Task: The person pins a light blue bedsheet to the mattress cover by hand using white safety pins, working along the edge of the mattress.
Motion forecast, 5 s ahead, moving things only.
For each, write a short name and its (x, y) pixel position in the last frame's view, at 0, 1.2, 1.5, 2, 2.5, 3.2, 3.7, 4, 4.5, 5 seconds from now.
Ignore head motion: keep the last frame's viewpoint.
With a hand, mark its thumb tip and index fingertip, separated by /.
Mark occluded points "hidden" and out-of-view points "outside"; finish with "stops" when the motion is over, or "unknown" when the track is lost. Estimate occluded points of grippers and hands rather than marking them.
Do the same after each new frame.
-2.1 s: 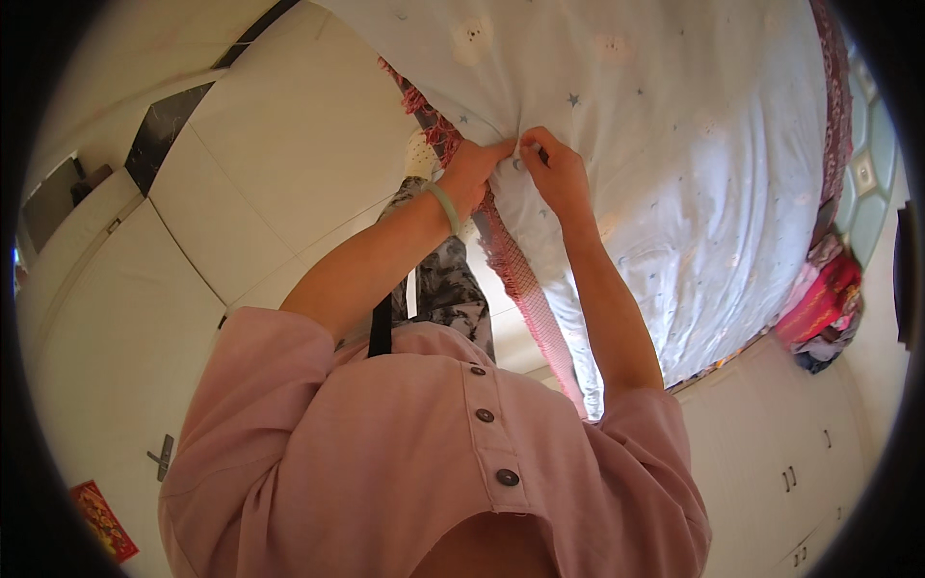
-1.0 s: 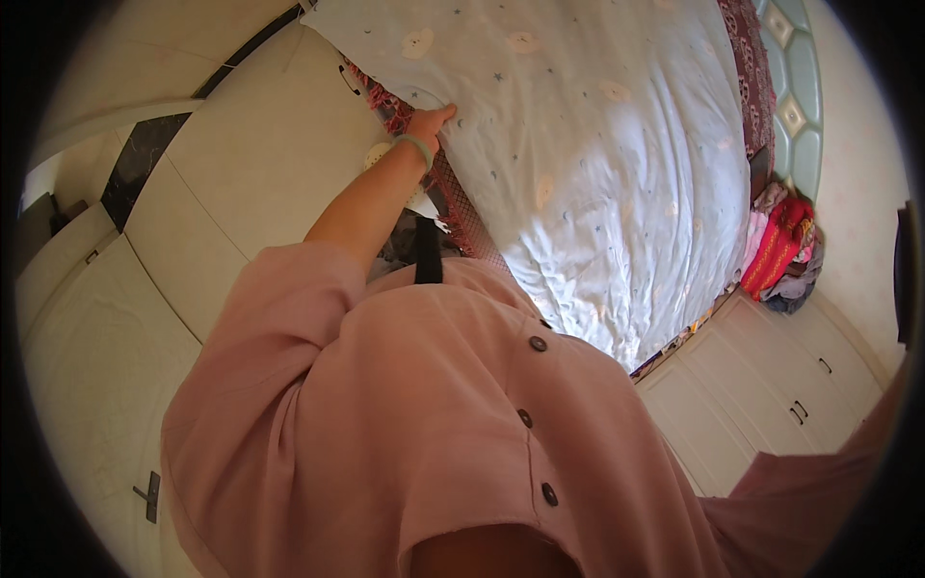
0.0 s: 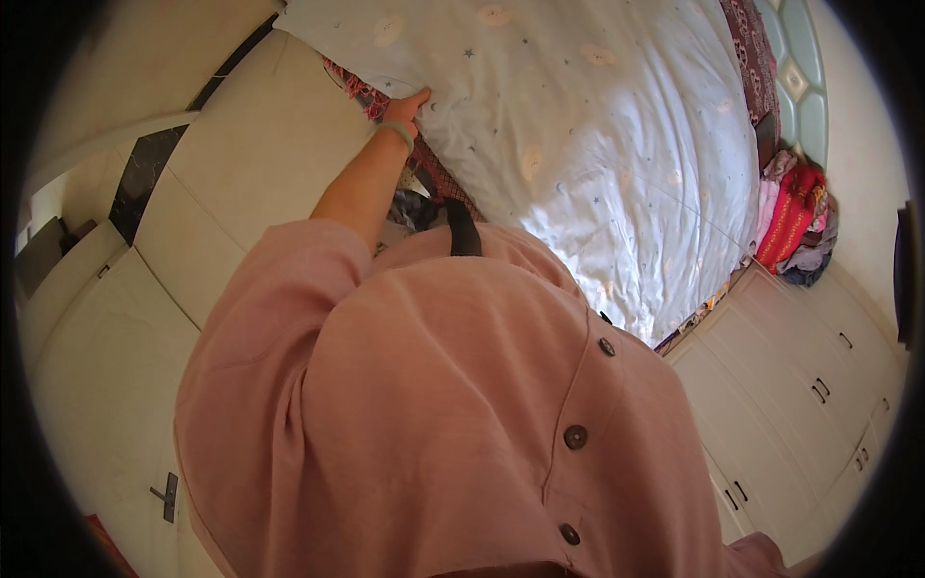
light blue patterned bedsheet: (593, 130) (553, 71) (562, 82) (572, 95) (568, 95) (570, 98) (568, 93) (566, 90) (570, 83) (559, 77)
needle with white thread: hidden (620, 156) (571, 129) (505, 123) (454, 101) (434, 102) (429, 99) (424, 97) (434, 94) (432, 87)
left hand: (429, 85)/(428, 90) outside (316, 31)/(321, 30) (398, 77)/(397, 76) (405, 72)/(403, 69) (401, 72)/(400, 70) (405, 72)/(400, 66) (409, 74)/(402, 66) (407, 74)/(408, 75) (413, 80)/(420, 82)
right hand: (801, 224)/(803, 218) (626, 153)/(621, 149) (576, 133)/(573, 130) (510, 125)/(505, 124) (457, 108)/(455, 109) (442, 108)/(440, 106) (441, 105)/(437, 101) (434, 100)/(430, 98) (438, 96)/(438, 97) (431, 89)/(439, 97)

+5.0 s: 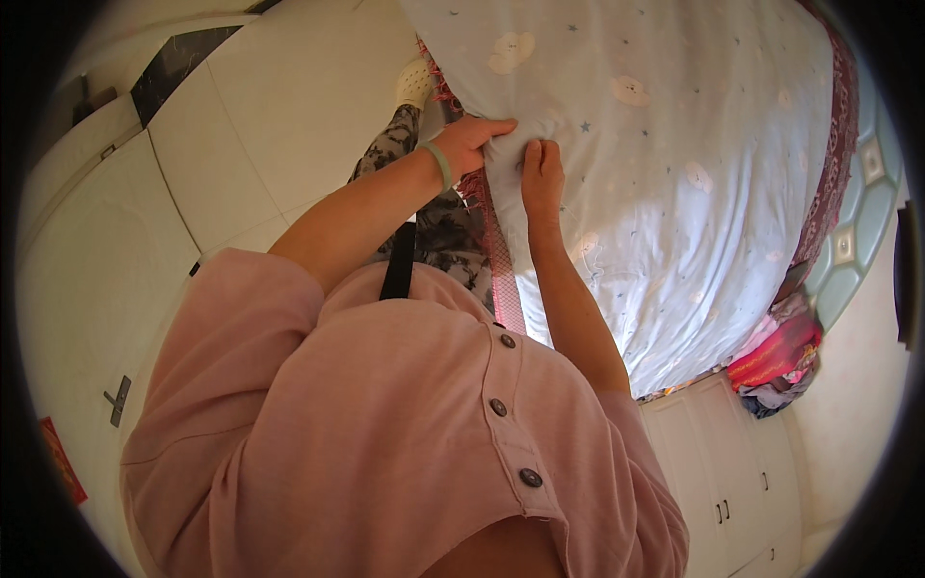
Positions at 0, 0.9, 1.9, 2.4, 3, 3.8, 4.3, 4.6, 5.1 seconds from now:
needle with white thread: (529, 139) (521, 121) (559, 120) (517, 126) (510, 119) (521, 119) (525, 119) (524, 108) (516, 99)
left hand: (513, 119)/(517, 118) (518, 120)/(517, 110) (499, 63)/(495, 57) (494, 63)/(492, 60) (501, 71)/(496, 63) (506, 79)/(504, 72) (509, 93)/(516, 92) stops
right hand: (528, 143)/(531, 152) (526, 124)/(525, 121) (568, 120)/(567, 115) (523, 135)/(522, 131) (520, 128)/(516, 121) (523, 125)/(521, 126) (528, 126)/(525, 126) (522, 111)/(525, 124) (518, 102)/(529, 114)

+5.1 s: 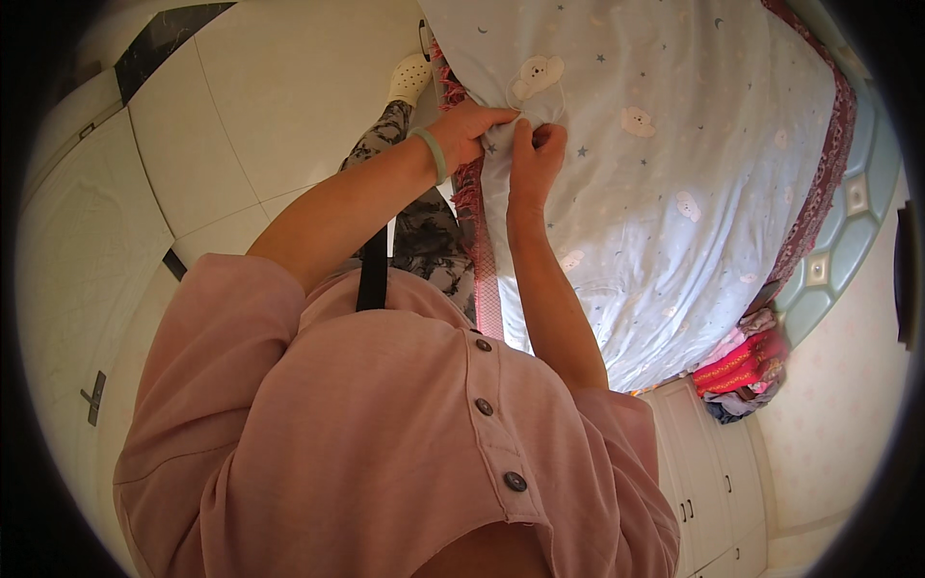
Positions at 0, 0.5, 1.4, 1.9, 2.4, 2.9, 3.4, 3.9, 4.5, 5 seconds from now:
light blue patterned bedsheet: (647, 217) (645, 214) (646, 214) (641, 204) (644, 209) (643, 208) (643, 204) (646, 190) stops
needle with white thread: (522, 117) (527, 107) (601, 83) (643, 73) (520, 117) (512, 111) (513, 96) (512, 95) (522, 98) (509, 80)
left hand: (518, 112)/(521, 106) (520, 110)/(522, 100) (518, 102)/(517, 91) (490, 59)/(492, 62) (499, 45)/(494, 38) (494, 46)/(491, 42) (505, 64)/(498, 48) (497, 58)/(495, 46) (501, 69)/(506, 72) (504, 72)/(507, 69)
right hand: (524, 120)/(532, 133) (539, 111)/(539, 108) unknown

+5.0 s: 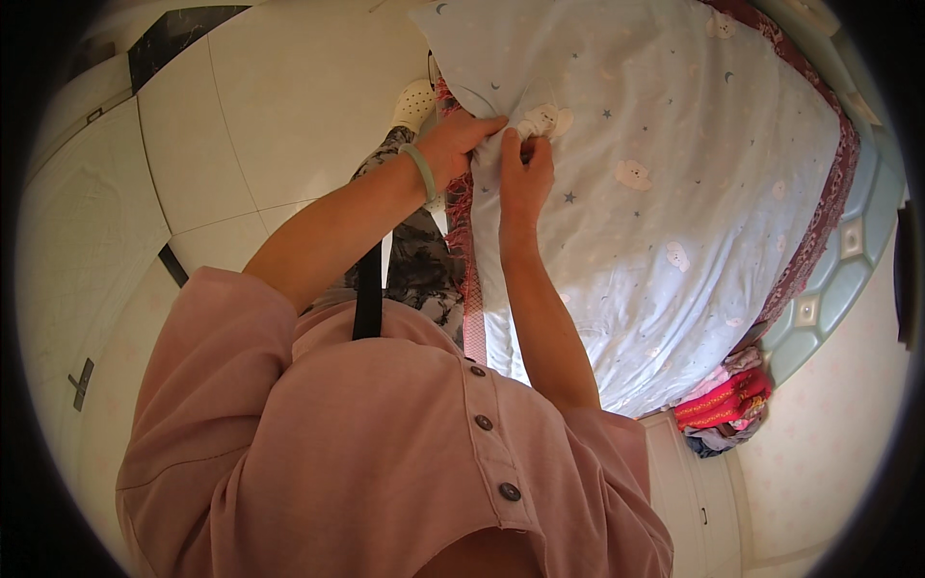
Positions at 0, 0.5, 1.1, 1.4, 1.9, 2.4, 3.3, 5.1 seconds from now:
needle with white thread: (512, 127) (511, 116) (554, 32) (588, 52) (637, 86) (506, 128) (503, 118) (503, 92)
left hand: (507, 117)/(511, 112) (505, 116)/(505, 109) (511, 106)/(507, 97) (505, 104)/(500, 93) (488, 61)/(490, 61) (489, 47)/(485, 47) (494, 67)/(496, 57) (499, 87)/(503, 77)
right hand: (510, 132)/(519, 148) (516, 134)/(519, 120) (571, 7)/(566, 12) unknown

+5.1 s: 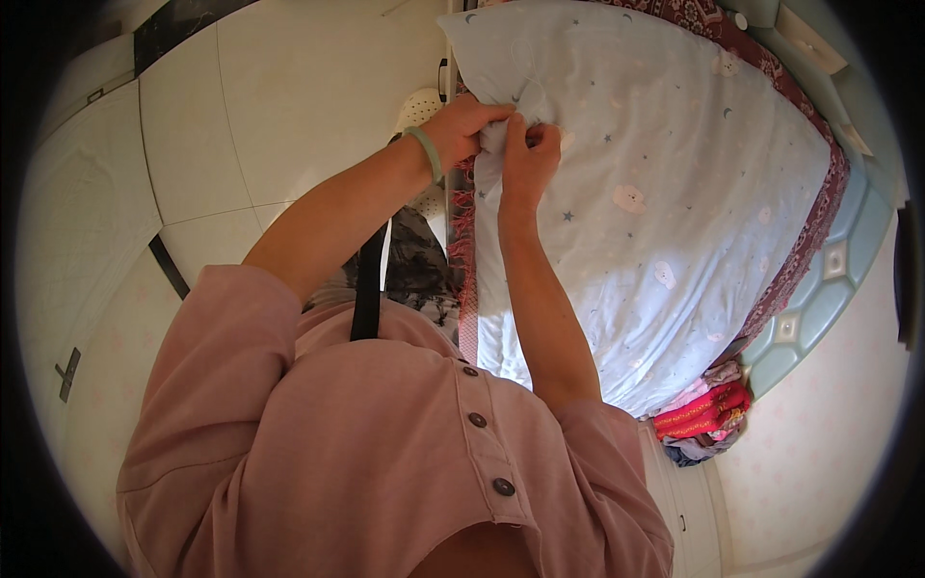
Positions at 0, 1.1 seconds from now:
needle with white thread: (517, 114) (567, 22)
right hand: (516, 117)/(525, 133) (579, 19)/(573, 22)

